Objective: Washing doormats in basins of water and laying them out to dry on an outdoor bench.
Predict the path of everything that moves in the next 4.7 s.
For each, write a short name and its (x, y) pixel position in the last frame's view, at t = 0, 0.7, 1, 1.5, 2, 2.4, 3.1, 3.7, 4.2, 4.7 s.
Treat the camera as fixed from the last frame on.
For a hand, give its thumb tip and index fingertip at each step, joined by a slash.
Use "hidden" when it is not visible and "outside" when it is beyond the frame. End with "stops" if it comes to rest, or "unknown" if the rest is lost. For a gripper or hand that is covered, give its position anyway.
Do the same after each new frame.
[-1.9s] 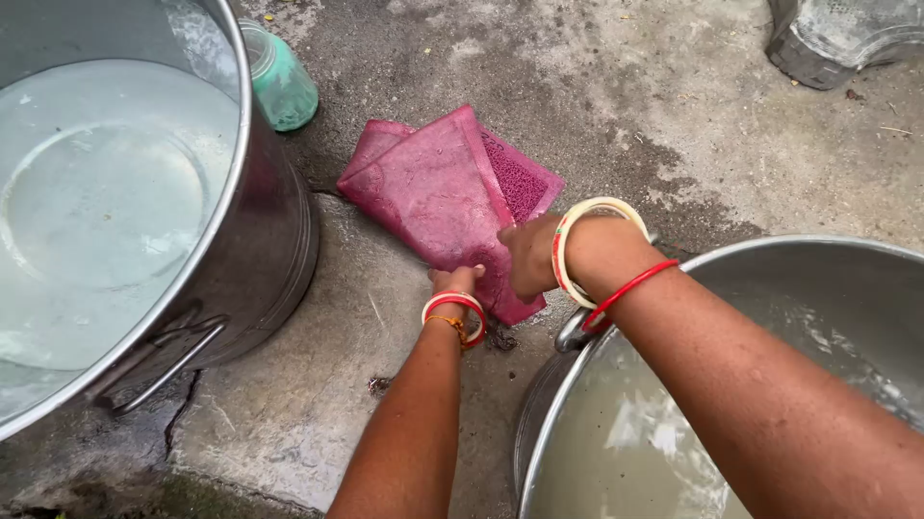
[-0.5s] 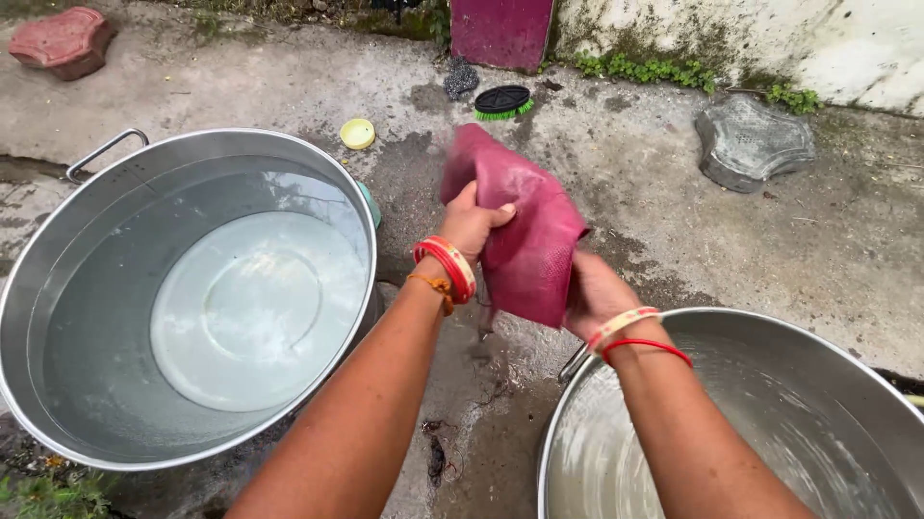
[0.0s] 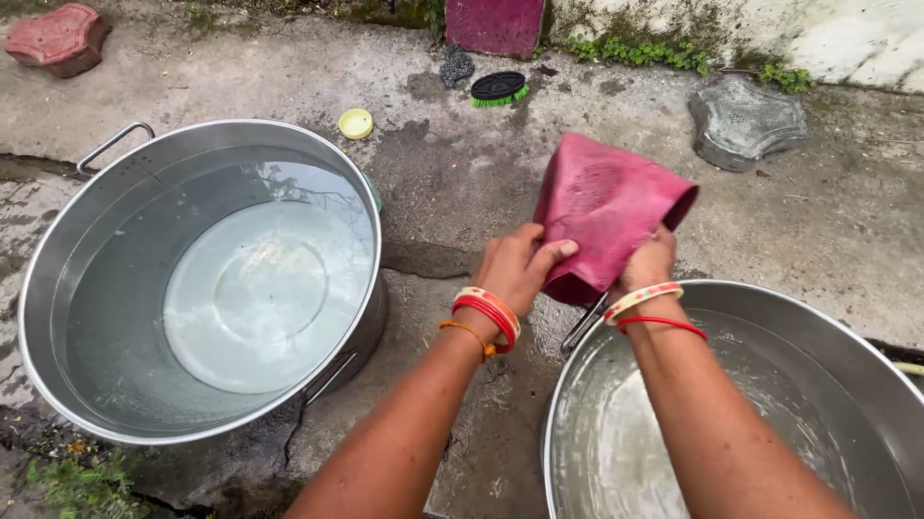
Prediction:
pink rubber doormat: (609, 213) (860, 467) (746, 471) (662, 427) (701, 493) (703, 444) (675, 457) (699, 446) (685, 447) (768, 513)
left hand: (572, 243)/(543, 237) (746, 350)/(764, 254) (819, 508)/(793, 433) (678, 500)/(664, 451) (675, 389)/(647, 387) (675, 478)/(693, 413) (643, 434)/(638, 430) (672, 505)/(668, 439) (621, 469)/(607, 454) (695, 393)/(725, 373)
right hand: (619, 212)/(616, 203) (861, 481)/(850, 441) outside (657, 494)/(671, 480) outside outside/(730, 488) (711, 517)/(741, 484) (728, 495)/(729, 453) (714, 486)/(724, 460) (802, 491)/(826, 454)

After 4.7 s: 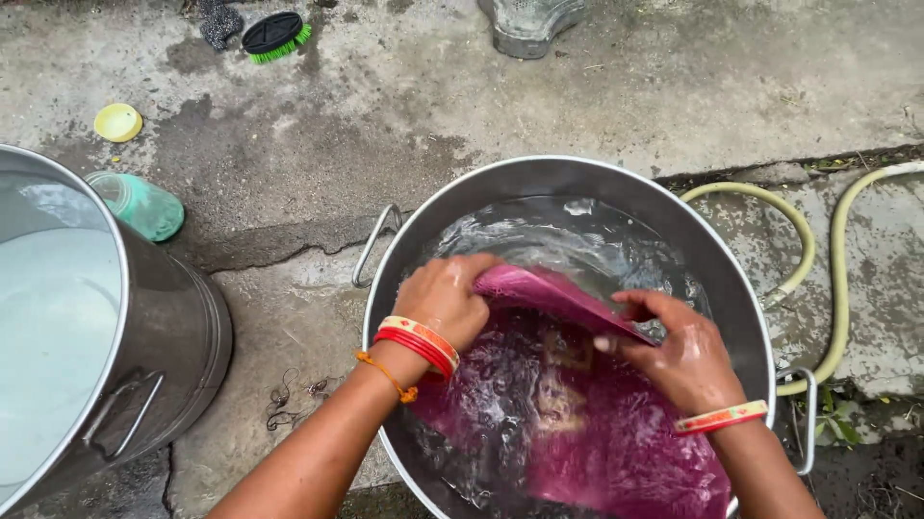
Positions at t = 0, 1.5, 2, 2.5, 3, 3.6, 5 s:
pink rubber doormat: (570, 382) (547, 360) (559, 375) (558, 384) (568, 377) (575, 379) (587, 388)
left hand: (468, 294)/(497, 260) (440, 362)/(445, 372) (472, 437)/(453, 403) (465, 436)/(452, 410) (468, 427)/(457, 406) (467, 432)/(457, 407) (553, 410)/(523, 380)
right hand: (604, 345)/(617, 301) (633, 394)/(646, 372) (649, 468)/(660, 470) (649, 463)/(662, 472) (647, 459)/(660, 460) (645, 461)/(657, 466) (669, 372)/(671, 355)

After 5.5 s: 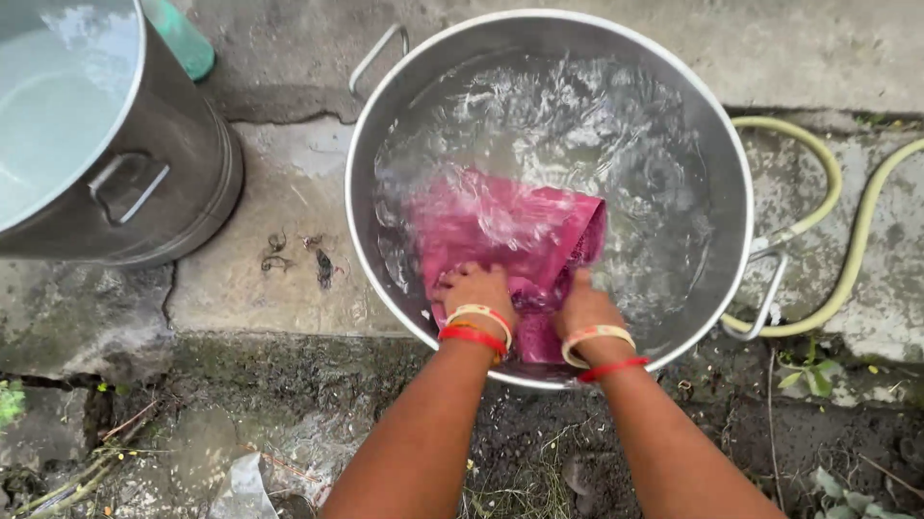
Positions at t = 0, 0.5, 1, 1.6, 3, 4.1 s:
pink rubber doormat: (513, 245) (493, 217) (519, 271) (450, 264) (500, 240) (513, 241)
left hand: (502, 305)/(486, 271) (493, 266)/(483, 258) (495, 238)/(472, 212) (516, 304)/(493, 288) (486, 252)/(467, 223) (465, 276)/(462, 262)
right hand: (564, 304)/(583, 284) (551, 286)/(564, 278) (552, 273)/(582, 250) (542, 334)/(545, 325) (548, 238)/(561, 228) (589, 291)/(587, 266)

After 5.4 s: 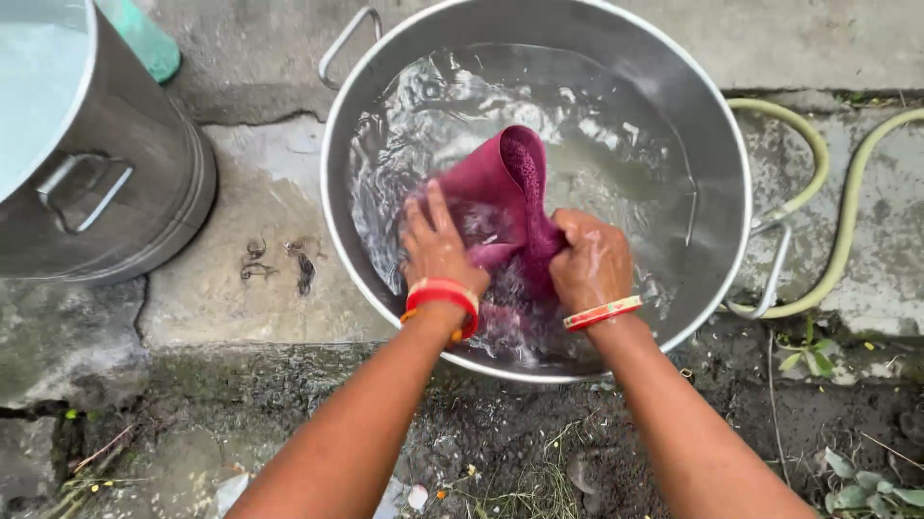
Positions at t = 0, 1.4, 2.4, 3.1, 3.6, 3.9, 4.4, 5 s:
pink rubber doormat: (498, 216) (543, 193) (545, 225) (501, 232) (556, 184) (575, 182) (552, 183) (540, 216)
left hand: (478, 274)/(419, 194) (551, 164)/outside (434, 203)/(457, 99) (480, 299)/(502, 239) (475, 298)/(475, 273) (491, 267)/(493, 248) (462, 307)/(482, 280) (467, 302)/(473, 286)
right hand: (571, 238)/(561, 235) (646, 144)/(650, 139) (686, 233)/(672, 192) (581, 296)/(574, 286) (566, 268)/(563, 257) (581, 249)/(588, 246) (549, 305)/(555, 295) (569, 311)/(576, 312)

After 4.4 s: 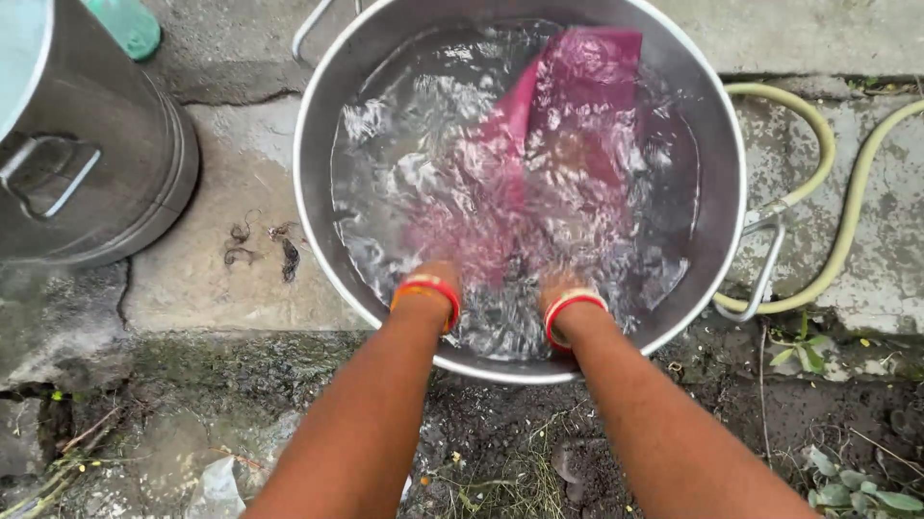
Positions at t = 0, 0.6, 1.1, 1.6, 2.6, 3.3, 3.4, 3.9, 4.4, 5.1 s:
pink rubber doormat: (541, 159) (524, 193) (502, 220) (487, 180) (476, 197) (492, 176) (486, 199) (493, 252) (480, 213) (470, 260)
left hand: (443, 289)/(466, 262) (442, 284)/(451, 268) (462, 298)/(453, 279) (458, 301)/(447, 288) (487, 280)/(473, 258) (472, 281)/(466, 268) (461, 276)/(452, 265) (456, 296)/(442, 275) (447, 314)/(444, 309) (422, 324)/(409, 239)
right hand: (536, 289)/(543, 278) (552, 295)/(561, 297) (536, 309)/(549, 301) (507, 307)/(513, 302) (522, 260)/(534, 247) (536, 278)/(546, 262) (533, 286)/(544, 268) (521, 333)/(548, 292) (509, 322)/(524, 308) (523, 344)/(536, 299)

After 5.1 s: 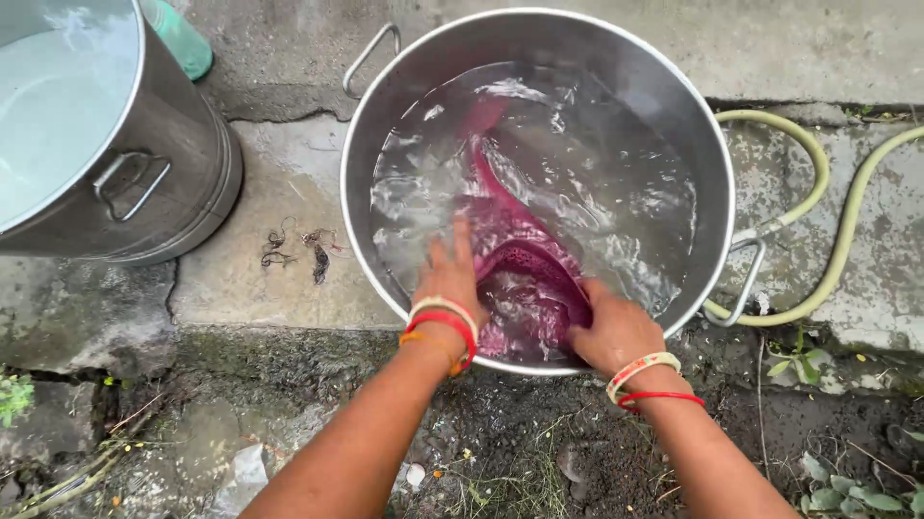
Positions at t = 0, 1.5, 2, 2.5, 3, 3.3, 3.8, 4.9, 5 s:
pink rubber doormat: (517, 245) (527, 257) (507, 216) (527, 250) (564, 190) (573, 210) (586, 243) (548, 261) (548, 258)
left hand: (468, 307)/(456, 223) (520, 210)/(537, 195) (437, 165)/(445, 136) (529, 163)/(549, 111) (439, 144)/(428, 123) (515, 224)/(514, 200) (479, 319)/(469, 297) (451, 301)/(433, 289) (455, 301)/(439, 294)
right hand: (571, 330)/(582, 286) (560, 247)/(567, 169) (577, 237)/(580, 211) (570, 177)/(570, 140) (657, 231)/(667, 211) (580, 204)/(609, 174) (560, 318)/(536, 289) (561, 302)/(554, 289) (566, 317)/(567, 293)

